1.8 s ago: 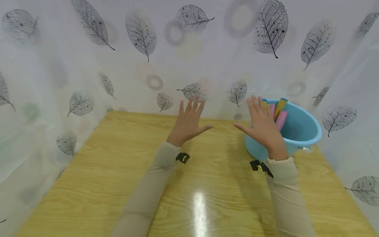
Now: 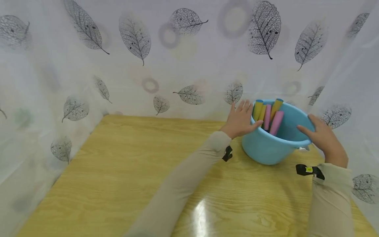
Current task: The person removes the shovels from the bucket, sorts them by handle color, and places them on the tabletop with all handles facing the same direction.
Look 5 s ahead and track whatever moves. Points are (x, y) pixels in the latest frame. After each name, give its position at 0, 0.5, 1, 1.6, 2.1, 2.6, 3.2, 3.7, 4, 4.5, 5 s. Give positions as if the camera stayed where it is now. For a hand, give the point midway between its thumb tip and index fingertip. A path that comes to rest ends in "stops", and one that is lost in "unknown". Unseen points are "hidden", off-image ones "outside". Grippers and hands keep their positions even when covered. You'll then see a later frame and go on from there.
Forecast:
light blue plastic bucket: (277, 135) (276, 137) (271, 139) (265, 141) (263, 141) (264, 140) (261, 144) stops
right hand: (306, 119) (304, 121) (298, 123) (292, 125) (288, 121) (283, 117) (284, 121) unknown

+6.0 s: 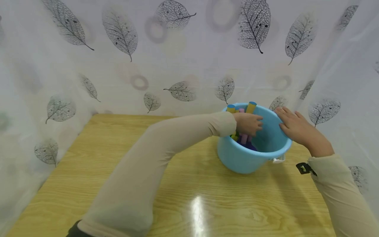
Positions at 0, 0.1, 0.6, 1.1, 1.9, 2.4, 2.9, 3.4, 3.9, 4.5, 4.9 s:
purple shovel with pink handle: (244, 141) (244, 141) (247, 141) (251, 133) (249, 115) (236, 103) (218, 98) (200, 97) (184, 101) (170, 109) (163, 114)
left hand: (251, 132) (251, 133) (255, 138) (255, 127) (244, 103) (228, 94) (212, 92) (193, 94) (176, 98) (162, 107) (155, 113)

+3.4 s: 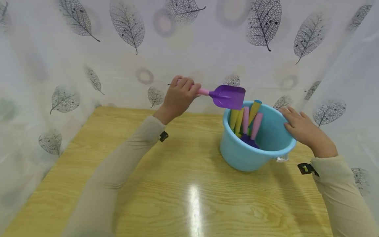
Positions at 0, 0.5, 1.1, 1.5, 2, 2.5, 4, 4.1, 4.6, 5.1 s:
purple shovel with pink handle: (210, 93) (193, 97) (178, 103) (171, 109) (164, 113) (161, 115) (166, 120) (167, 120) (170, 124) (172, 124)
left hand: (199, 90) (182, 94) (167, 102) (160, 108) (154, 115) (153, 118) (162, 125) (164, 124) (169, 131) (170, 134)

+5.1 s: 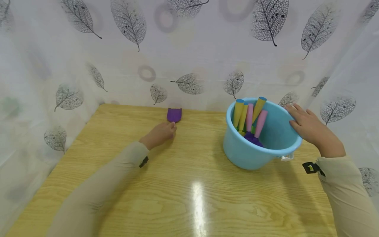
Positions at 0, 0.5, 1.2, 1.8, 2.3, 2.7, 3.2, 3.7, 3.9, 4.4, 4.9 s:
purple shovel with pink handle: (173, 123) (173, 124) (173, 124) (175, 110) stops
left hand: (173, 132) (172, 134) (173, 137) (182, 132) (203, 120) (223, 113) (248, 115) (254, 115) (254, 115) (255, 118) (251, 124)

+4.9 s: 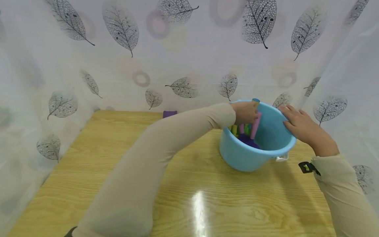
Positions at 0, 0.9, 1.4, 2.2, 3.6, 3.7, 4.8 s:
purple shovel with pink handle: (242, 132) (245, 133) (247, 135) (246, 128) (246, 116) (246, 116) (243, 104)
left hand: (246, 126) (250, 128) (252, 132) (252, 120) (243, 103) (242, 104) (231, 98)

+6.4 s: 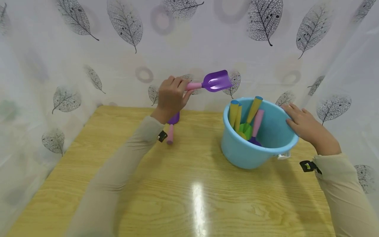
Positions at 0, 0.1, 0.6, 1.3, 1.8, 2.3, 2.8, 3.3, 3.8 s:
purple shovel with pink handle: (202, 85) (199, 86) (185, 91) (170, 99) (157, 104) (150, 108) (146, 111) stops
left hand: (190, 84) (187, 86) (174, 92) (159, 100) (147, 106) (141, 111) (137, 113) stops

